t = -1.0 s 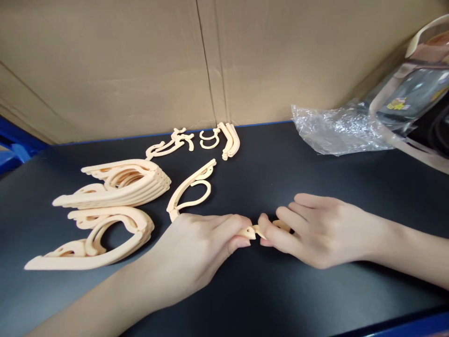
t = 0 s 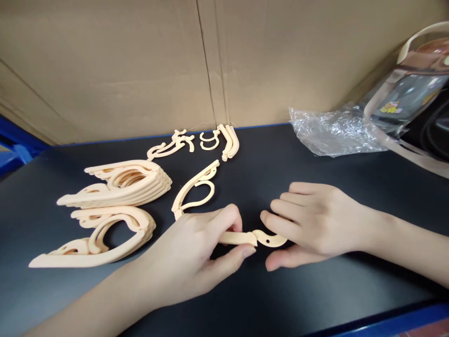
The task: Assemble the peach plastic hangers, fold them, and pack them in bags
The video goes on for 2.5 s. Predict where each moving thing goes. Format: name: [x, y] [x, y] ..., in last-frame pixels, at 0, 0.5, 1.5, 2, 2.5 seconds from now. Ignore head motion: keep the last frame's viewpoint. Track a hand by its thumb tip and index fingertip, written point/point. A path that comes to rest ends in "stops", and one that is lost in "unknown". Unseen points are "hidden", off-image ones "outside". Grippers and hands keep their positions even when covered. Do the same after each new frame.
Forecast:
peach folding hanger: [182, 208] [192, 205] [218, 225] [250, 231] [269, 232]
peach hanger end piece: [274, 241] [257, 215] [258, 203] [258, 197] [250, 206]
left hand: [246, 244]/[234, 244] [244, 248]/[254, 253] [214, 188]/[222, 181] [218, 216]/[240, 193] [246, 243]/[250, 199]
right hand: [265, 265]/[269, 224] [269, 190]/[257, 185] [275, 247]/[252, 255] [270, 193]/[258, 189] [265, 202]/[253, 201]

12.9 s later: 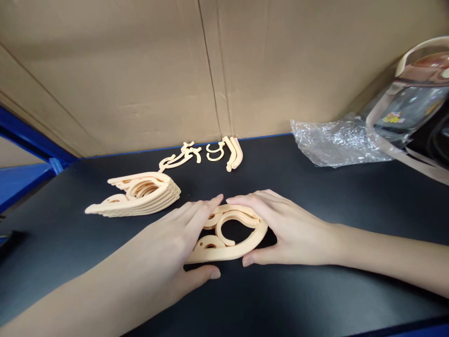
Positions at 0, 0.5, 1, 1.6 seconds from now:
short stack of folded peach hangers: [224, 234] [217, 237] [215, 238] [214, 240]
left hand: [212, 261]/[222, 202] [184, 256]/[214, 216] [205, 263]/[223, 213] [205, 267]/[218, 215]
right hand: [245, 270]/[227, 203] [244, 261]/[234, 190] [255, 246]/[242, 182] [264, 242]/[244, 185]

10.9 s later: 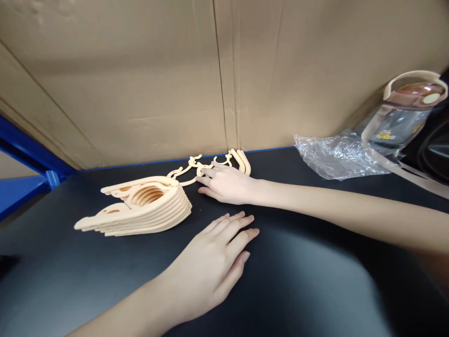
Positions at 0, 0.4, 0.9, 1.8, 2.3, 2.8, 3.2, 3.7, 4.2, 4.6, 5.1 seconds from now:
peach hanger end piece: [193, 180] [213, 203] [254, 236] [248, 245] [249, 247] [245, 260] [244, 270] [245, 280] [250, 305] stops
peach hanger end piece: [203, 170] [222, 187] [266, 227] [264, 237] [264, 238] [264, 244] [264, 243] [271, 254] [277, 273] stops
peach hanger hook: [228, 169] [228, 169] [228, 169] [216, 168] [214, 170] [226, 187] [245, 221] [249, 235] [261, 252] stops
pair of curved peach hanger arms: [243, 163] [243, 163] [243, 163] [243, 163] [243, 163] [243, 163] [242, 166] [242, 161] [255, 200] [255, 214] [255, 206]
left hand: [242, 253]/[259, 234] [248, 269]/[268, 267] [255, 254]/[252, 215] [248, 255]/[264, 227] [249, 257]/[265, 227] [243, 248]/[253, 236] [253, 247]/[251, 217] [253, 255]/[257, 230] [250, 255]/[264, 230] [229, 220]/[241, 214] [231, 218]/[234, 209]
right hand: [199, 191]/[199, 181] [230, 217]/[219, 201] [283, 270]/[261, 252] [218, 182]/[214, 174] [219, 182]/[218, 183] [232, 205]/[233, 208] [241, 169]/[244, 161] [239, 163]/[241, 156] [266, 205]/[268, 202] [262, 216]/[263, 209] [262, 206]/[263, 200]

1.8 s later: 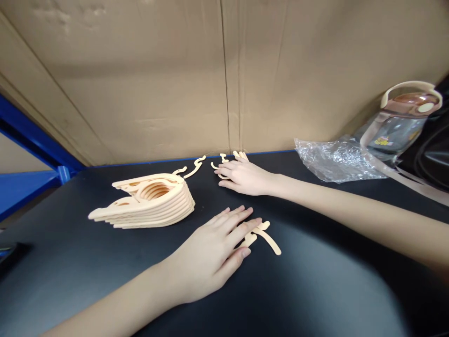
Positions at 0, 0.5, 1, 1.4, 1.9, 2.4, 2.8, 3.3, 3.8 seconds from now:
peach hanger end piece: [248, 240] [248, 242] [245, 252] [243, 264] [244, 273] [248, 294] stops
peach hanger end piece: [262, 233] [263, 234] [262, 238] [263, 239] [269, 250] [275, 268] stops
peach hanger hook: [218, 168] [217, 170] [228, 186] [245, 218] [249, 231] [259, 247] stops
pair of curved peach hanger arms: [241, 156] [241, 156] [241, 156] [244, 166] [243, 163] [255, 197] [254, 210] [255, 203] [254, 201]
left hand: [247, 250]/[263, 224] [248, 251]/[263, 225] [242, 241]/[253, 231] [252, 242]/[250, 215] [252, 249]/[256, 227] [249, 249]/[263, 226] [230, 217]/[241, 212] [232, 215]/[235, 207] [229, 213]/[233, 201]
right hand: [220, 182]/[216, 174] [221, 181]/[220, 183] [233, 202]/[234, 206] [243, 170]/[246, 162] [240, 164]/[243, 158] [265, 204]/[267, 201] [261, 215]/[263, 208] [262, 204]/[263, 199] [261, 204]/[258, 193]

